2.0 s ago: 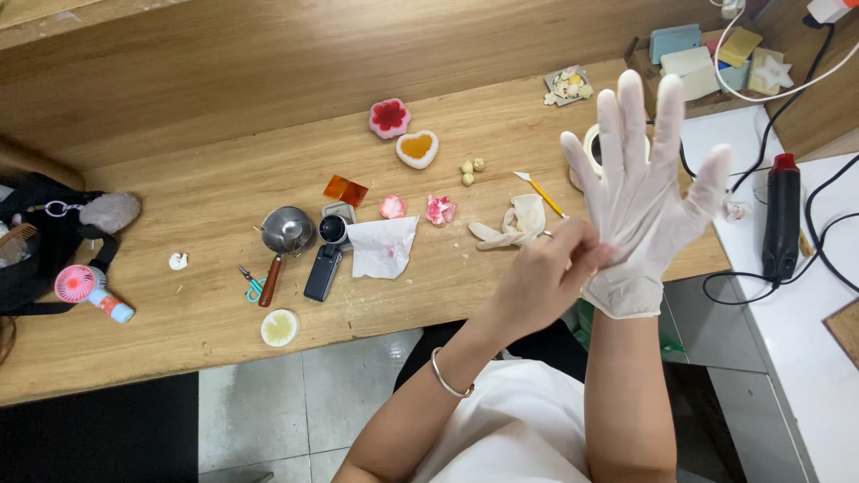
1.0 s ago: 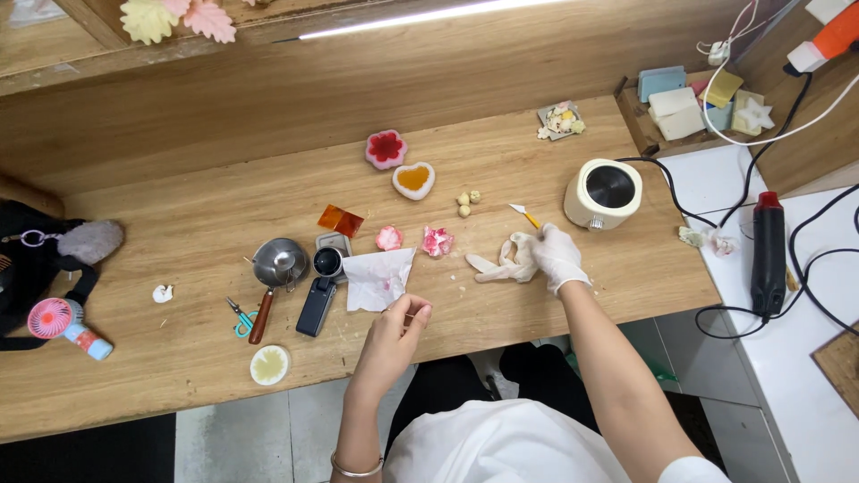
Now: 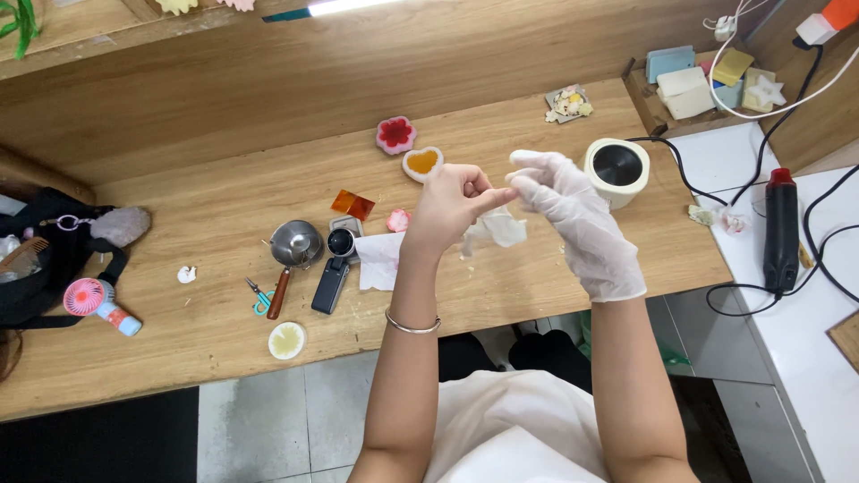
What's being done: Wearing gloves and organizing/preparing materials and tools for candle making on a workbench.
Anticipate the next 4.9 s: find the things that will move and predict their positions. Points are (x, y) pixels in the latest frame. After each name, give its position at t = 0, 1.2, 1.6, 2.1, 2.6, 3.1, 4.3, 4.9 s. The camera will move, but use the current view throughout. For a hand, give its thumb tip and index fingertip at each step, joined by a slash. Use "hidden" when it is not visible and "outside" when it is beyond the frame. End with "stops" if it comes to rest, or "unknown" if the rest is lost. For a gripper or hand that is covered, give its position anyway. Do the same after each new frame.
white latex glove: (494, 223) (488, 228) (474, 213) (488, 212) (490, 227) (476, 210) (478, 139) (510, 121)
left hand: (515, 192)/(485, 206) (484, 214)/(478, 214) (467, 202)/(472, 208) (487, 215)/(488, 205) (495, 228)/(497, 238) (469, 209)/(477, 204) unknown
right hand: (524, 176)/(513, 170) (503, 208)/(511, 209) (484, 223)/(494, 231) (476, 229)/(495, 205) (496, 228)/(502, 223) (471, 244)/(479, 241) (523, 92)/(525, 107) unknown

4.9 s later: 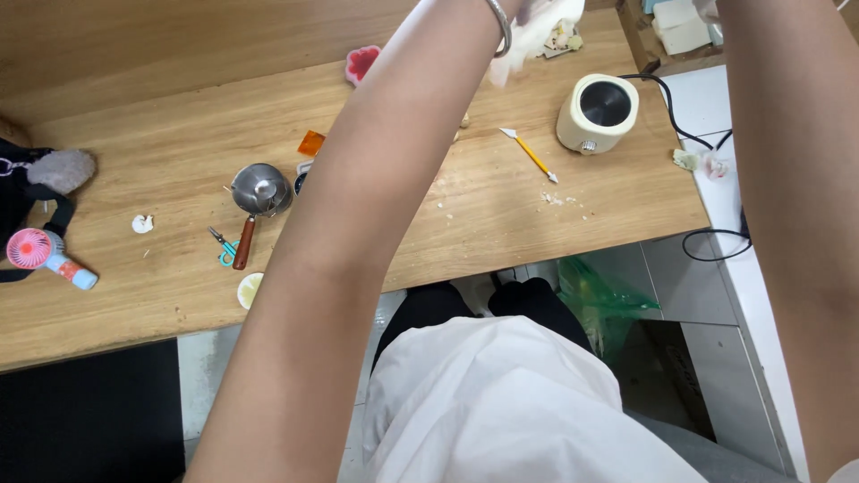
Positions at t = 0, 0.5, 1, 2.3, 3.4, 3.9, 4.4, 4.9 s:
white latex glove: (500, 45) (529, 28) (489, 116) (478, 154) (482, 151) (497, 154) (488, 178) (482, 164)

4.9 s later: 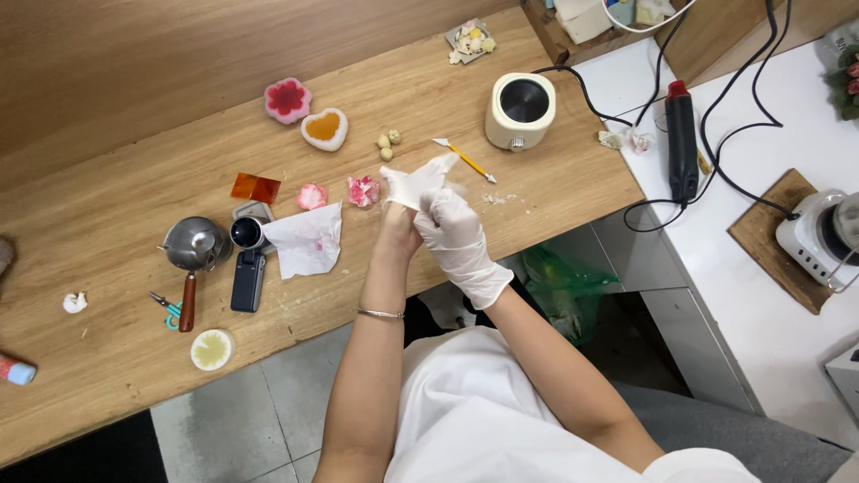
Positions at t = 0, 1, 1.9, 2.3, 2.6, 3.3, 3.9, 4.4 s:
white latex glove: (416, 182) (439, 180) (438, 199) (447, 176) (434, 156) (404, 188) (416, 190) (390, 174)
left hand: (385, 169)/(432, 163) (424, 164)/(468, 169) (409, 178)/(447, 179) (412, 149)/(466, 133) (408, 146)/(450, 124) (362, 184)/(394, 157) (362, 168)/(426, 150) (365, 170)/(393, 163)
right hand: (418, 216)/(424, 213) (414, 227)/(420, 219) (468, 132)/(464, 140) (518, 101)/(511, 108) (425, 208)/(431, 184) (429, 230)/(428, 219) (458, 183)/(456, 180) (396, 233)/(397, 217)

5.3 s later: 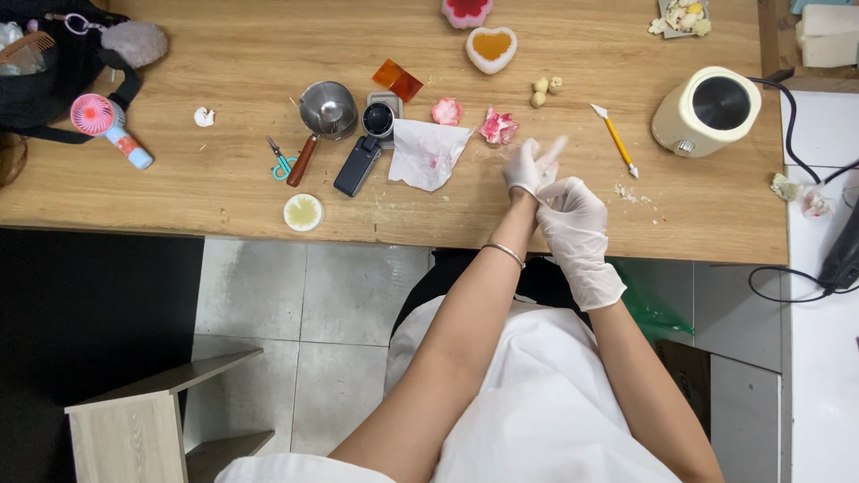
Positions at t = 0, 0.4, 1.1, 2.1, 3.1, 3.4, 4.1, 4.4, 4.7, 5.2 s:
white latex glove: (530, 168) (536, 166) (544, 158) (542, 143) (560, 97) (577, 89) (549, 90) (567, 96) (566, 91) (565, 130)
left hand: (523, 140)/(510, 149) (523, 137)/(550, 142) (525, 105)/(576, 111) (548, 110)/(567, 99) (489, 42)/outside (498, 29)/outside (568, 38)/(537, 12) (614, 65)/(584, 3) (610, 60)/(567, 12) (601, 80)/(590, 63)
right hand: (538, 201)/(544, 201) (536, 204)/(547, 199) (610, 165)/(606, 167) (547, 182)/(547, 187) (562, 157)/(585, 131) (614, 152)/(622, 160) (578, 160)/(592, 170) (574, 156)/(579, 150) (542, 164)/(565, 130) (557, 203)/(562, 212)

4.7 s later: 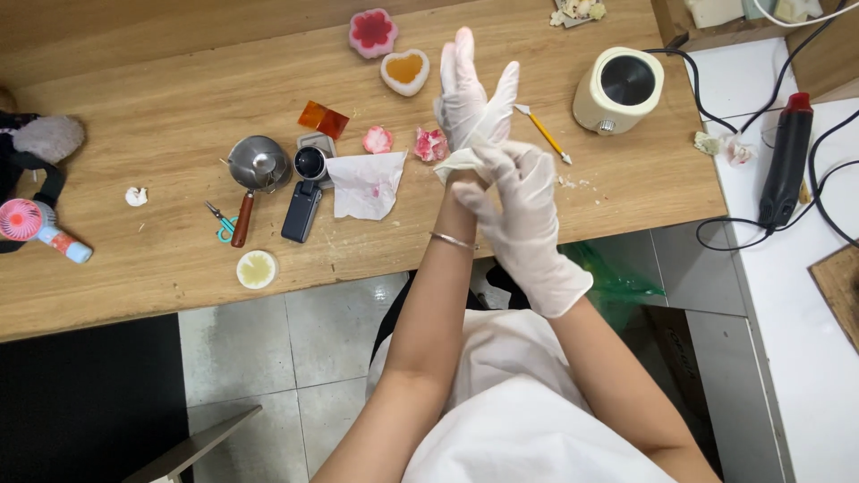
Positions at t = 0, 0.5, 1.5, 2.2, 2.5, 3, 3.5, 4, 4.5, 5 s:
white latex glove: (472, 111) (485, 144) (535, 180) (532, 194) (527, 201) (488, 183) hidden hidden hidden hidden
yellow double-ended carving tool: (544, 133) (544, 133) (544, 133) (544, 133) (544, 133) (544, 133) (538, 124) (547, 114) (534, 128) (533, 129)
left hand: (512, 71)/(461, 33) (509, 90)/(499, 73) (591, 141)/(556, 93) (589, 172)/(578, 119) (548, 140)/(561, 119) (506, 124)/(515, 107) (476, 216)/(467, 188) (473, 219)/(466, 192) stops
right hand: (459, 189)/(470, 156) (489, 218)/(496, 225) (563, 186)/(571, 202) (605, 162)/(588, 160) (575, 161)/(570, 173) (508, 197)/(504, 211) (546, 133)/(554, 123) (548, 117)/(553, 115) (529, 132)/(514, 122) (516, 135)/(511, 130)

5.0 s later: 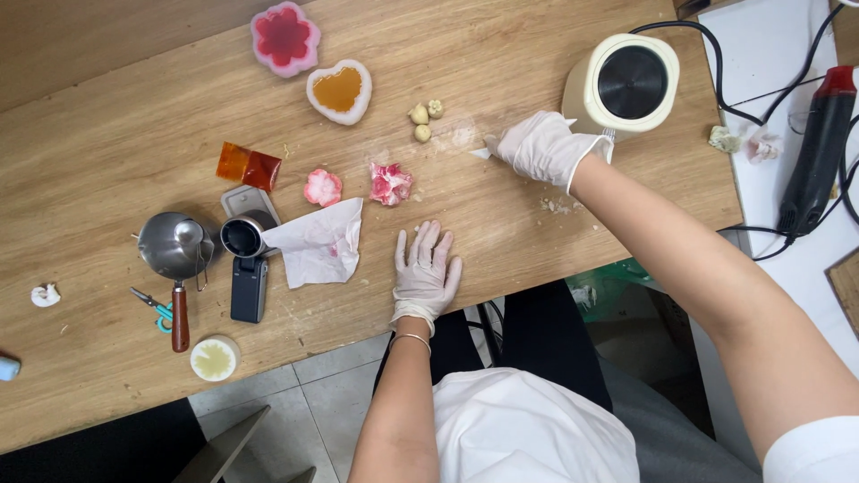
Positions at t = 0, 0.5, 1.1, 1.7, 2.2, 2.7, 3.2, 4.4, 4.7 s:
yellow double-ended carving tool: (521, 141) (525, 110) (533, 128) (544, 151) (531, 149) (533, 149) (514, 163) (538, 171) (500, 208)
right hand: (499, 148)/(493, 137) (519, 106)/(495, 87) (536, 125)/(522, 96) (552, 154)/(540, 120) (528, 143)/(530, 123) (525, 148)/(525, 141) (505, 160)/(502, 152) (534, 166)/(535, 155) (496, 200)/(499, 191)

